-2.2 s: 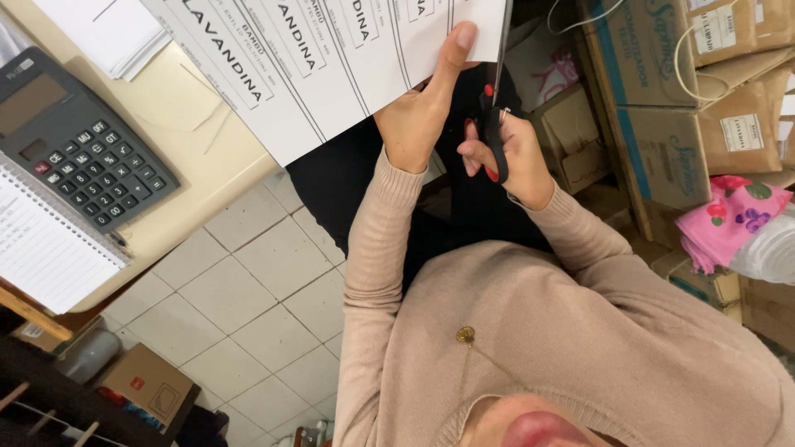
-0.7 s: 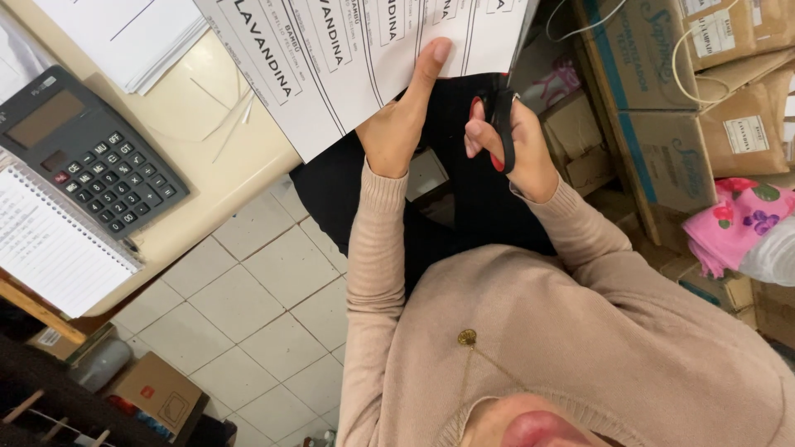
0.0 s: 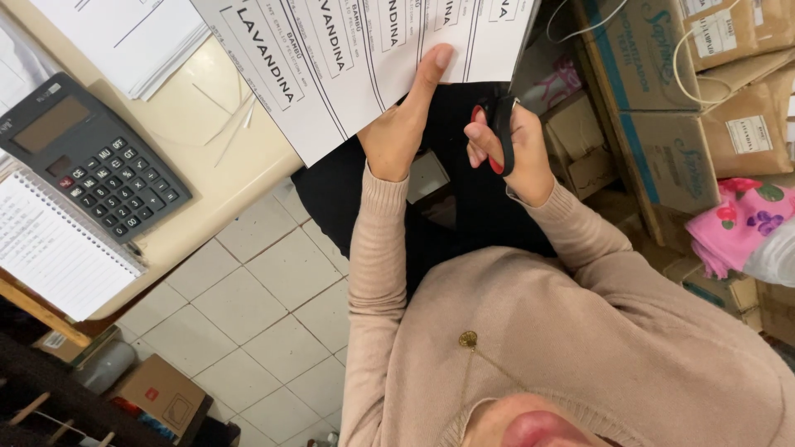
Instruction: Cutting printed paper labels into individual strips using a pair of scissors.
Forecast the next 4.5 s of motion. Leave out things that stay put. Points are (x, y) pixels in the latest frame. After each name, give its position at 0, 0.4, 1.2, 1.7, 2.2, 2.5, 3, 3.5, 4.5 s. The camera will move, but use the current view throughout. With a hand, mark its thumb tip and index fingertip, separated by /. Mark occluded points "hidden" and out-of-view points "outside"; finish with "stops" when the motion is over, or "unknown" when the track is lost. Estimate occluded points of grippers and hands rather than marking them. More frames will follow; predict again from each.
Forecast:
black and red scissors: (509, 92) (520, 87) (525, 90) (522, 86) (444, 35) outside outside outside outside
printed LAVANDINA label sheet: (363, 55) (385, 47) (392, 36) (382, 10) (267, 6) (177, 24) (139, 23) (129, 75) (218, 97)
left hand: (445, 59)/(425, 44) (458, 65)/(440, 49) (460, 66)/(447, 51) (454, 67)/(436, 45) (360, 68)/(329, 45) (282, 63)/(229, 40) (273, 53)/(208, 41) (255, 71)/(223, 68) (281, 58)/(241, 72)
right hand: (468, 125)/(478, 128) (480, 101)/(482, 103) (483, 88)/(480, 74) (487, 83)/(482, 79) (421, 66)/(404, 58) (361, 51)/(346, 55) (336, 2)/(315, 14) (312, 46)/(318, 35) (339, 18)/(345, 5)

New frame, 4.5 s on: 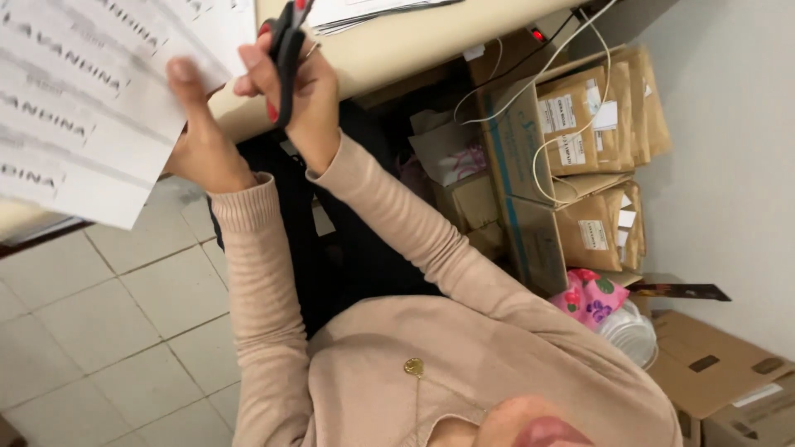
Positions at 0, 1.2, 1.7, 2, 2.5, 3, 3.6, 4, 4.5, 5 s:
black and red scissors: (293, 31) (292, 72) (284, 72) (277, 74) (302, 70) (356, 121) (304, 218) (302, 211) stops
printed LAVANDINA label sheet: (87, 87) (68, 128) (52, 131) (58, 120) (63, 81) (188, 99) (154, 175) (202, 180) (193, 194) (198, 192)
left hand: (179, 71)/(129, 72) (162, 68)/(142, 59) (150, 83)/(134, 79) (173, 103)/(135, 96) (177, 127)/(116, 113) (237, 155)/(235, 129) (192, 182)/(197, 160) (243, 194)/(256, 184) (238, 204)/(271, 188) (257, 193)/(288, 194)
right hand: (251, 53)/(261, 45) (258, 89)/(263, 88) (254, 81)/(260, 80) (243, 87)/(253, 81) (242, 94)/(260, 88) (291, 147)/(304, 142) (295, 278)/(294, 240) (292, 273)/(296, 233) stops

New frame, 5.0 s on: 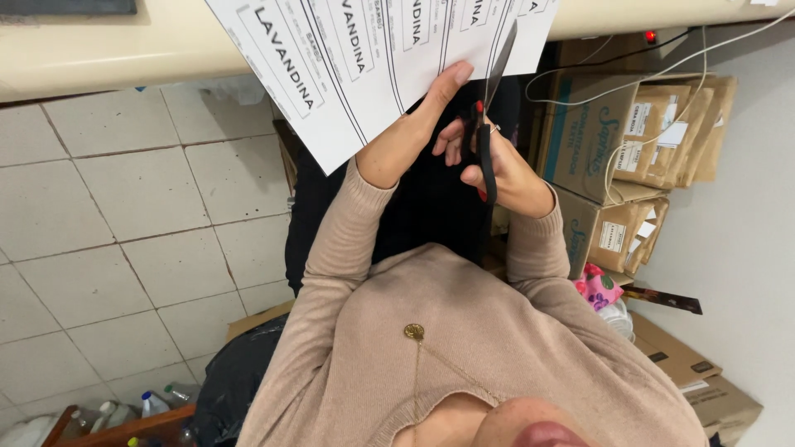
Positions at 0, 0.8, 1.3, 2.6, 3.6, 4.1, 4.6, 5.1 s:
black and red scissors: (483, 112) (481, 113) (478, 111) (464, 113) (498, 109) (490, 105) (489, 101) (495, 93)
printed LAVANDINA label sheet: (379, 52) (377, 54) (380, 54) outside (398, 25) (392, 23) (401, 23) (394, 18)
LAVANDINA label strip: hidden hidden hidden (510, 17) (560, 45) (551, 43) (553, 45) (545, 40)
left hand: (463, 75)/(469, 87) (457, 77)/(461, 71) (454, 78)/(461, 74) (410, 65)/(371, 28) (450, 77)/(449, 70) (449, 72)/(434, 44) (451, 70)/(436, 51) (449, 63)/(430, 35)
right hand: (469, 179)/(446, 132) (465, 178)/(448, 140) (456, 168)/(456, 149) (443, 158)/(443, 139) (470, 153)/(457, 127) (459, 144)/(458, 111) (455, 150)/(467, 113) (465, 144)/(467, 117)

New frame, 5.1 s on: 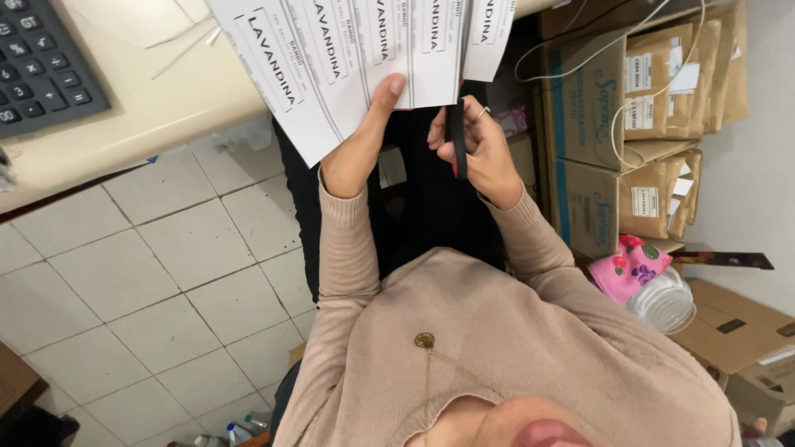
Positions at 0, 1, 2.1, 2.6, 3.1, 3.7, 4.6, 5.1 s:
black and red scissors: (460, 93) (466, 95) (477, 90) (474, 82) (444, 25) outside (430, 117) (428, 112)
printed LAVANDINA label sheet: (342, 52) (352, 59) (374, 51) (374, 44) outside outside (281, 63) (286, 70)
LAVANDINA label strip: (491, 32) (491, 25) (515, 3) outside outside (390, 20) stops
left hand: (399, 80)/(384, 56) (405, 85)/(397, 64) (416, 92)/(412, 67) (409, 90)/(406, 64) (374, 69)/(360, 38) (340, 52)/(314, 18) (339, 70)/(353, 53) (347, 78)/(369, 61)
right hand: (439, 149)/(441, 121) (443, 151)/(440, 132) (456, 137)/(442, 108) (456, 127)/(436, 94) (426, 90)/(412, 82) (397, 54)/(391, 50) (443, 190)/(417, 156) (439, 183)/(415, 149)

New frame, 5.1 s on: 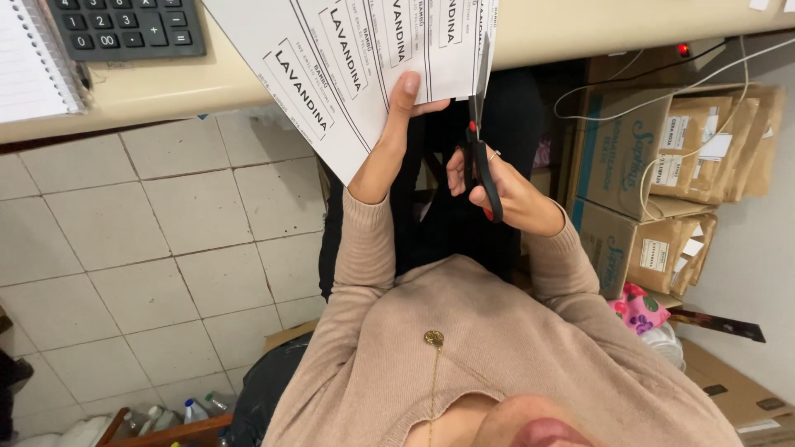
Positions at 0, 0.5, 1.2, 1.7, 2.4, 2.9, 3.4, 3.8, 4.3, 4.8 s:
black and red scissors: (475, 129) (472, 129) (471, 126) (470, 124) (471, 124) (472, 124) (474, 125) (495, 126) (498, 126) (509, 117)
printed LAVANDINA label sheet: (354, 62) (347, 63) (345, 65) (343, 64) (340, 64) (341, 66) (354, 62) (400, 64) (404, 64) (421, 62)
left hand: (414, 81)/(428, 71) (413, 81)/(420, 65) (407, 82)/(423, 68) (404, 82)/(429, 75) (406, 79)/(427, 69) (405, 81)/(428, 72) (408, 81)/(427, 73) (440, 98)/(451, 85) (443, 96)/(452, 81) (450, 104)/(456, 84)
right hand: (475, 196)/(452, 162) (472, 195)/(452, 160) (472, 190)/(455, 162) (468, 187)/(453, 161) (461, 184)/(461, 167) (464, 181)/(466, 175) (462, 183)/(463, 174) (480, 176)/(468, 161) (476, 172)/(469, 165) (486, 164)/(473, 154)

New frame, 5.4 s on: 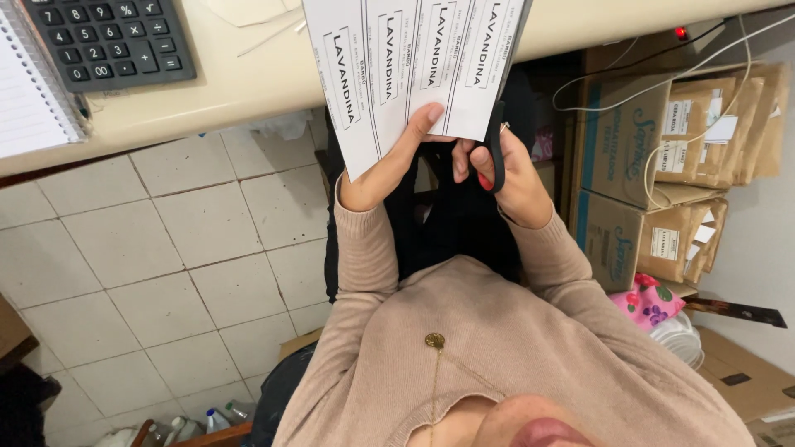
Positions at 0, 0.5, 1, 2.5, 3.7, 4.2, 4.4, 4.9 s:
black and red scissors: (499, 106) (497, 92) (475, 49) (510, 59) (503, 60) stops
printed LAVANDINA label sheet: (407, 65) (401, 59) (372, 50) (260, 13) (261, 11) stops
left hand: (435, 108)/(438, 82) (431, 104)/(436, 80) (410, 86)/(421, 69) (360, 68)/(325, 55) (361, 67)/(328, 53) stops
right hand: (477, 151)/(465, 147) (477, 135)/(458, 125) (457, 97)/(439, 90) (503, 132)/(465, 112) (501, 132)/(462, 116) stops

